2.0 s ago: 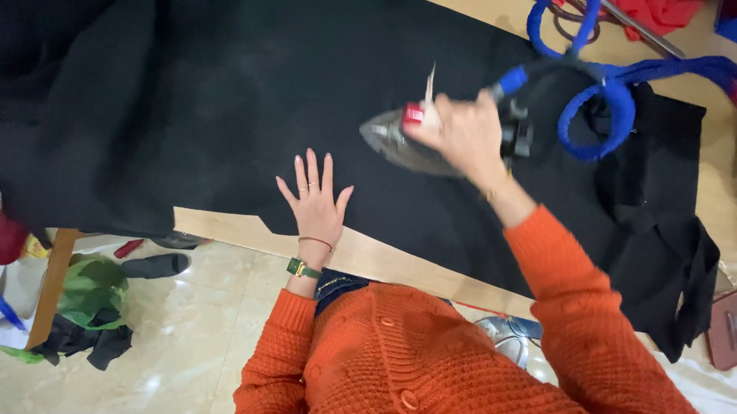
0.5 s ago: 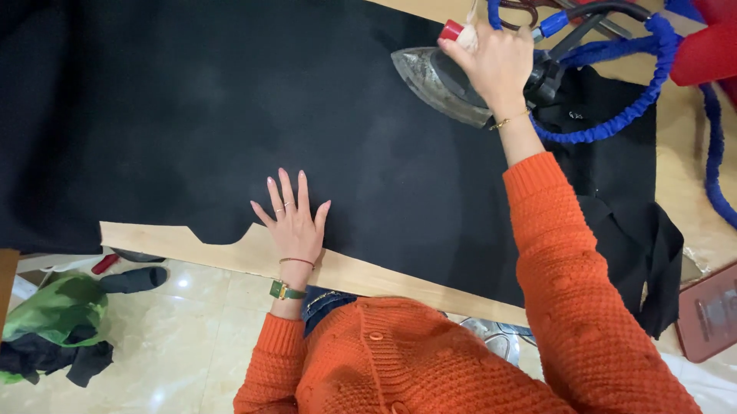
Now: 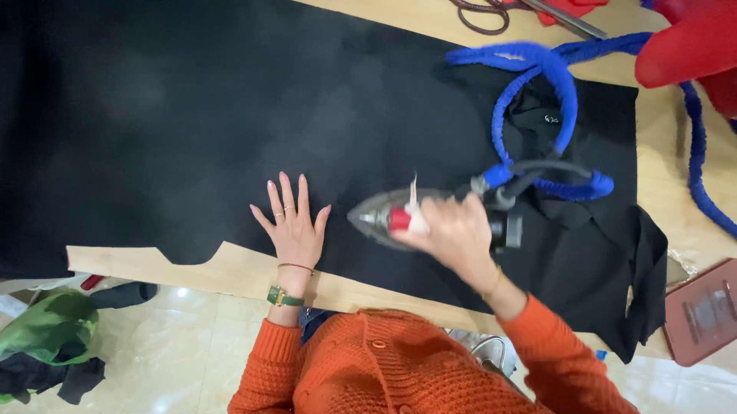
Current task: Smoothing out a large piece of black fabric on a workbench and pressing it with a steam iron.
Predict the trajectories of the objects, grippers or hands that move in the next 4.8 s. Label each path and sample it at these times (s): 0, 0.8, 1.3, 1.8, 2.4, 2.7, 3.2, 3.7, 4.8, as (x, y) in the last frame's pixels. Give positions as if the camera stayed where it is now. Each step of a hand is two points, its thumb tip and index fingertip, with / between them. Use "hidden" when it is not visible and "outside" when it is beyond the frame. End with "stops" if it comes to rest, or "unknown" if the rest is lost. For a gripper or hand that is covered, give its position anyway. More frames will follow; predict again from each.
steam iron with red handle: (432, 223) (454, 108) (447, 119) (423, 242) (387, 134) (377, 57) (370, 111) (381, 231) (352, 166)
left hand: (330, 206)/(303, 177) (329, 213)/(301, 183) (329, 236)/(304, 207) (324, 240)/(302, 207) (317, 246)/(295, 211) (311, 252)/(287, 217) (304, 269)/(279, 236) (307, 282)/(283, 249) (316, 299)/(293, 263)
right hand: (392, 238)/(430, 223) (416, 78)/(462, 81) (409, 95)/(454, 96) (382, 258)/(419, 246) (324, 119)/(370, 110) (316, 17)/(367, 21) (308, 101)/(353, 90) (327, 258)/(363, 235) (287, 175)/(328, 157)

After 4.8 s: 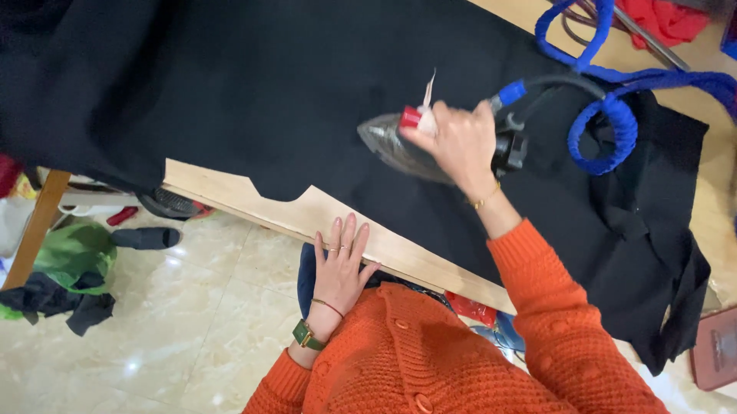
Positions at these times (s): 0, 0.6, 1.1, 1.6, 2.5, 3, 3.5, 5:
steam iron with red handle: (440, 145) (478, 219) (500, 116) (494, 114) (494, 114) (494, 114) (494, 114) (502, 175)
black fabric scrap strip: (651, 236) (651, 236) (651, 236) (651, 236) (736, 266) outside outside outside
left hand: (381, 264)/(368, 225) (389, 248)/(384, 208) (421, 261)/(420, 219) (488, 279)/(493, 240) (549, 250)/(556, 214) (549, 251)/(555, 215) (540, 251)/(547, 214) (502, 310)/(508, 292)
right hand: (399, 135)/(439, 126) (448, 212)/(487, 211) (485, 82)/(523, 92) (611, 203)/(621, 195) outside (651, 176)/(697, 153) outside (481, 168)/(509, 150)

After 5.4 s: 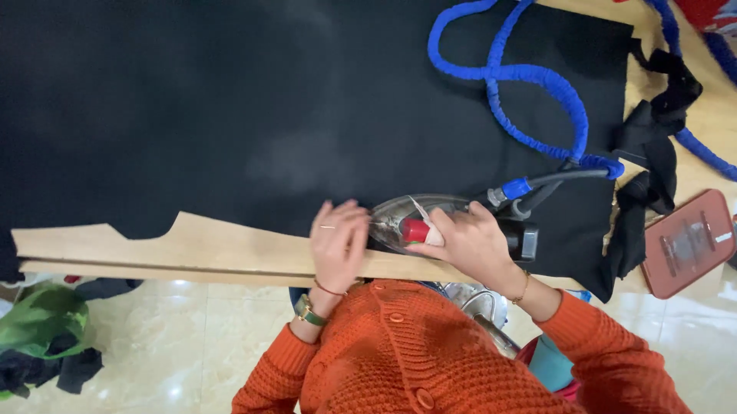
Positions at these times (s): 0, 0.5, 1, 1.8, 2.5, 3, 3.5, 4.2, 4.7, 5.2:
steam iron with red handle: (449, 231) (465, 132) (491, 130) (542, 215) (531, 235) (522, 211) (521, 135) (528, 141) (528, 141) (525, 121)
blue steam hose: (518, 78) (518, 78) (518, 78) (518, 78) (518, 78) (518, 78) (518, 78) (568, 72) (682, 75) (682, 75)
left hand: (368, 226)/(372, 219) (368, 211)/(356, 182) (370, 211)/(357, 181) (425, 228)/(423, 193) (423, 229)/(419, 193) (422, 231)/(419, 192) (421, 224)/(418, 187) (411, 207)/(405, 172) (415, 208)/(410, 172) (426, 219)/(428, 180)
right hand: (409, 248)/(438, 225) (434, 126)/(473, 108) (470, 131)/(503, 108) (518, 222)/(554, 210) (505, 244)/(541, 228) (498, 210)/(535, 200) (516, 109)/(535, 102) (533, 61)/(547, 58) (550, 66)/(550, 75) (507, 92)/(543, 85)

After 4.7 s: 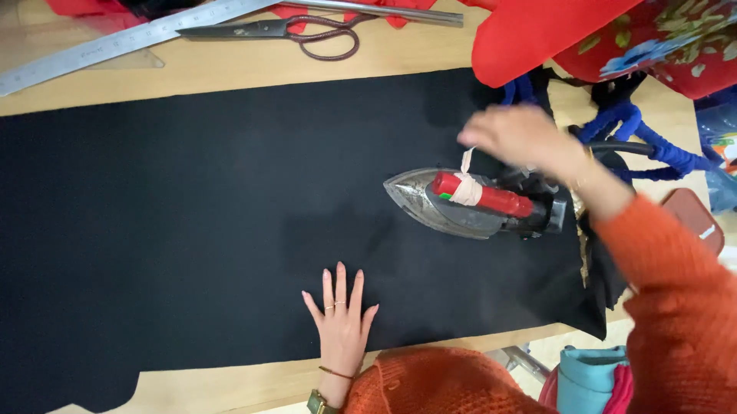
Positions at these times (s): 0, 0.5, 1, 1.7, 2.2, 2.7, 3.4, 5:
steam iron with red handle: (474, 204) (462, 187) (424, 109) (427, 185) (388, 115) (397, 153) (497, 281) (709, 262)
left hand: (377, 303)/(361, 272) (393, 308)/(382, 273) (392, 313)/(383, 278) (395, 321)/(390, 291) (395, 318)/(388, 294) (394, 323)/(390, 300) (386, 341)/(386, 316) (394, 330)/(380, 297)
right hand: (465, 141)/(472, 140) (429, 178)/(463, 162) (387, 89)/(432, 85) (390, 185)/(425, 157) (344, 90)/(389, 84) (359, 142)/(395, 122) (481, 272)/(480, 262) outside

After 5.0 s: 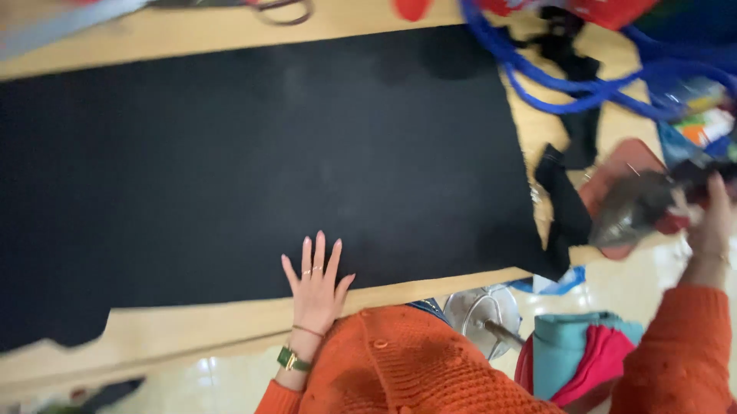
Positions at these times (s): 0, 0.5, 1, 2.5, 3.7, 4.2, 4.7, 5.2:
large black fabric piece: (219, 178) (219, 178) (219, 178) (125, 205) (69, 179) (151, 170) (206, 168) (254, 157)
left hand: (353, 274)/(338, 241) (334, 277)/(309, 249) (179, 284)/(131, 279) outside outside outside (109, 265)/(70, 249) (299, 259)/(269, 230)

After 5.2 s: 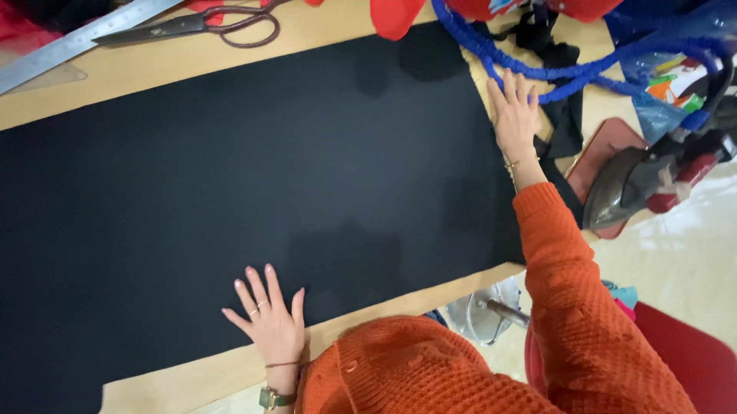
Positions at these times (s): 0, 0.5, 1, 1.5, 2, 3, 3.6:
large black fabric piece: (242, 207) (285, 194) (285, 194) (285, 194) (253, 216) (178, 251) (168, 235)
blue steam hose: (558, 75) (583, 62) (544, 82) hidden hidden hidden hidden
left hand: (301, 292)/(267, 267) (302, 291)/(269, 270) (319, 296)/(305, 270) (332, 309)/(326, 281) (338, 323)/(335, 301) outside outside
right hand: (499, 99)/(491, 80) (498, 55)/(489, 30) (447, 231)/(460, 205) (508, 273)/(537, 263) (540, 267)/(545, 256) (378, 190)/(377, 172) (332, 227)/(327, 209)

